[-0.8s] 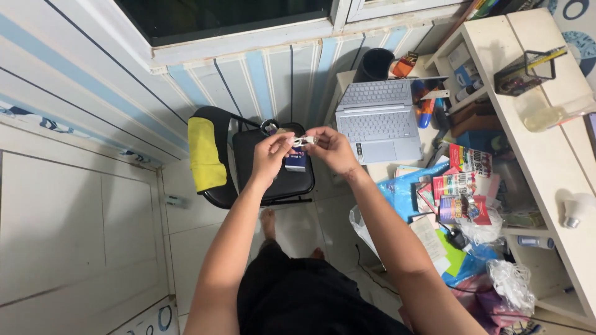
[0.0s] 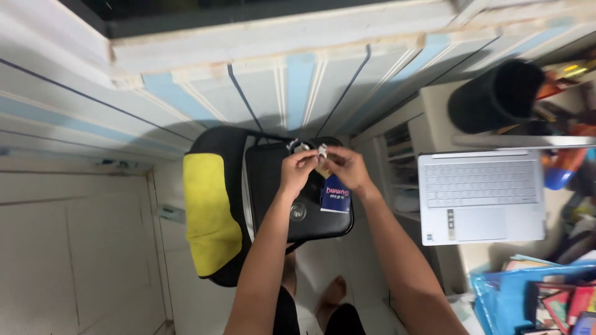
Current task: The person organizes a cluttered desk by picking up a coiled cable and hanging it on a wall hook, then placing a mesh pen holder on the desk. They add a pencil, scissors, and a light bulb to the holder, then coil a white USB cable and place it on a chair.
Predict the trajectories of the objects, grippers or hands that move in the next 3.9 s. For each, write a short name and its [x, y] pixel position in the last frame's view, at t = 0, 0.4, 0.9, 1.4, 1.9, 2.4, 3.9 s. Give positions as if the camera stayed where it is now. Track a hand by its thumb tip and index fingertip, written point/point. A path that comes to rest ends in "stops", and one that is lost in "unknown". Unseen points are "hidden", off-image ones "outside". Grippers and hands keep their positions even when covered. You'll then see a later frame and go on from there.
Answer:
coiled white USB cable: [322, 152] [308, 157] [298, 154] [297, 156] [296, 157] [295, 158] hidden
left hand: [317, 159]/[317, 151] [307, 158]/[305, 151] [291, 161]/[291, 153] [289, 161]/[289, 153] [290, 158]/[288, 148] [287, 157]/[286, 149] outside
right hand: [323, 161]/[324, 147] [310, 150]/[306, 148] [303, 157]/[302, 155] [299, 159]/[298, 156] [296, 157]/[297, 155] [302, 151]/[299, 146] outside

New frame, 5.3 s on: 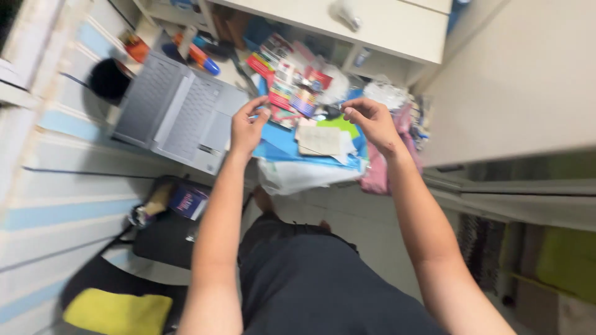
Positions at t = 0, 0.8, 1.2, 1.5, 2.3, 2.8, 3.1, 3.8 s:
orange bottle with blue cap: [204, 61] [204, 61] [204, 61] [204, 61] [218, 62] [211, 52] [218, 65] [216, 64]
left hand: [267, 112]/[265, 97] [231, 83]/[225, 72] [229, 76]/[218, 62] [227, 82]/[216, 63] [217, 81]/[223, 59] [217, 60]/[208, 43] [226, 73]/[218, 56] [222, 74]/[214, 66]
right hand: [345, 111]/[343, 104] [237, 74]/[236, 68] [225, 67]/[231, 52] [224, 57]/[233, 43] [221, 74]/[228, 57] [220, 66]/[228, 51] [229, 43]/[226, 48] [221, 65]/[198, 53]

